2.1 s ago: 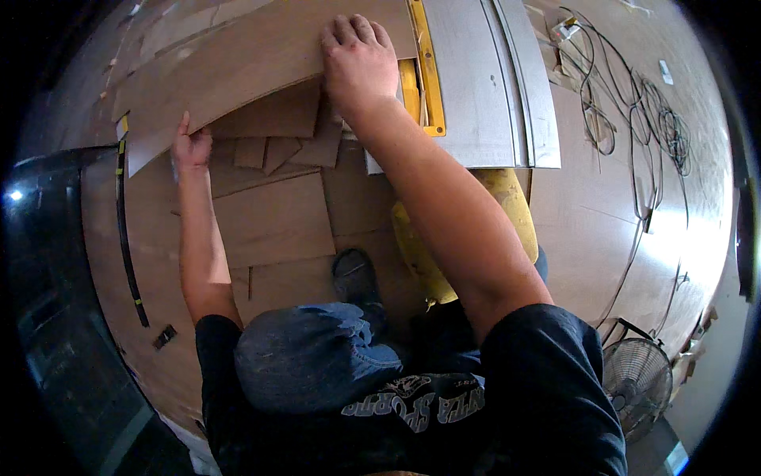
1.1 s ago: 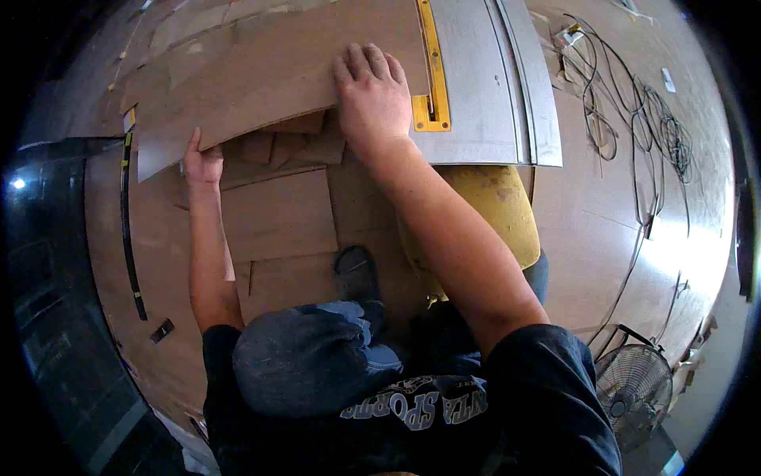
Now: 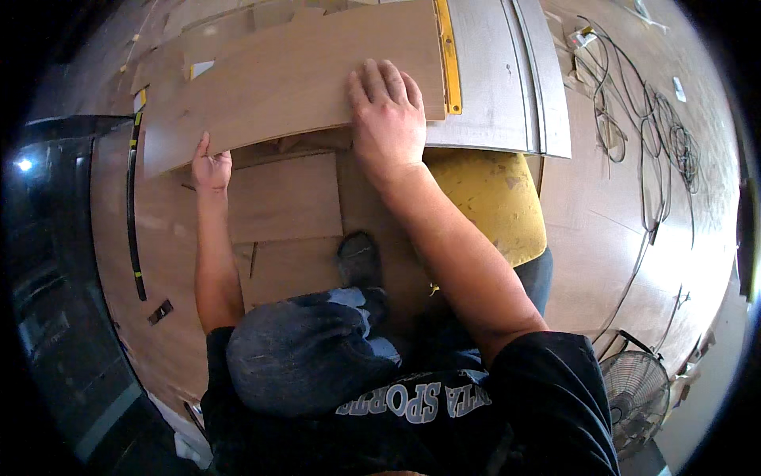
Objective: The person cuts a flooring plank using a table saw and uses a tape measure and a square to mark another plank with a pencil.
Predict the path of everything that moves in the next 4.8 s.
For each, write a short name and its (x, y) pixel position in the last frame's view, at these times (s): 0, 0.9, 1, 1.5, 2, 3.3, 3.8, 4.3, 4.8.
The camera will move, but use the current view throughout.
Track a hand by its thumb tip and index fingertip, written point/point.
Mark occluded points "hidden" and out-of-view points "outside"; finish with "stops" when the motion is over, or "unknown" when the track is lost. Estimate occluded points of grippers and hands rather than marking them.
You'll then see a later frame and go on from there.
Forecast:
long wooden flooring plank: (288, 86) (282, 131) (276, 137) (178, 229) (267, 398) (261, 382) stops
medium wooden flooring plank: (279, 200) (279, 200) (279, 200) (279, 200) (279, 200) (279, 200) (261, 232) (263, 238) (272, 299)
left hand: (203, 135)/(206, 128) (201, 196)/(208, 183) (197, 217)/(202, 205) (145, 318)/(143, 308) (271, 421)/(265, 412) (300, 375)/(279, 377) (357, 365)/(345, 360) (341, 332)/(336, 324) (345, 328)/(333, 318)
right hand: (365, 105)/(359, 74) (389, 190)/(378, 142) (504, 123)/(515, 72) outside outside (351, 222)/(358, 204) (331, 241)/(335, 239) (341, 255)/(346, 254) (355, 318)/(355, 314)

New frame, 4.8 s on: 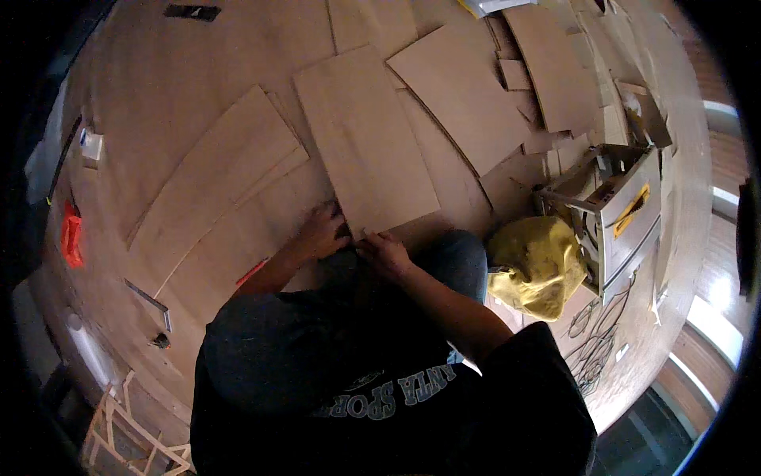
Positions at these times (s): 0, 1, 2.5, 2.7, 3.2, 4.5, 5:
medium wooden flooring plank: (365, 140) (367, 138) (383, 137) (378, 139) (357, 173) (283, 138) (250, 158)
short wooden flooring plank: (372, 26) (372, 26) (235, 56) (164, 130) (178, 237) stops
left hand: (349, 232)/(350, 213) (332, 224)/(331, 208) (196, 50)/(206, 38) (119, 163)/(129, 148) (179, 253)/(180, 246) (196, 259)/(205, 266) (162, 272)/(155, 270)
right hand: (365, 234)/(363, 231) (383, 232)/(384, 227) (401, 218)/(385, 222) (405, 211)/(392, 210) (418, 243)/(406, 224) (353, 111)/(356, 98) (299, 125)/(308, 118)

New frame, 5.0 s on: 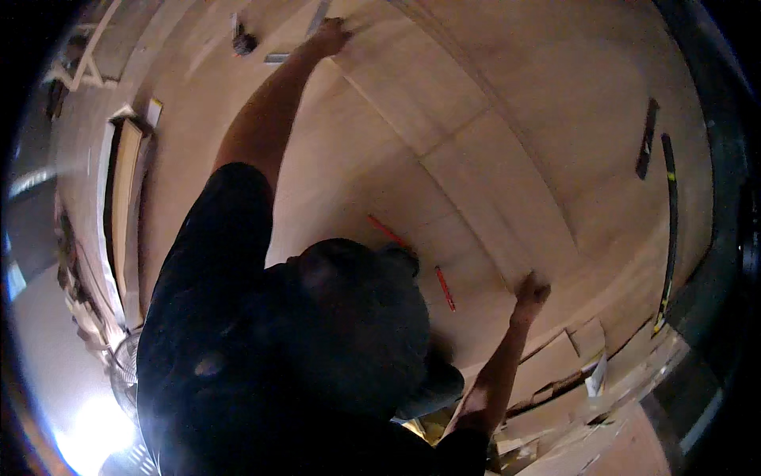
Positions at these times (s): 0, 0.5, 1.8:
short wooden flooring plank: (408, 79) (374, 66) (392, 84)
left hand: (349, 39)/(350, 25) (305, 27)/(321, 21) (343, 37)/(327, 29)
right hand: (535, 275)/(535, 274) (520, 271)/(521, 283) (528, 276)/(535, 288)

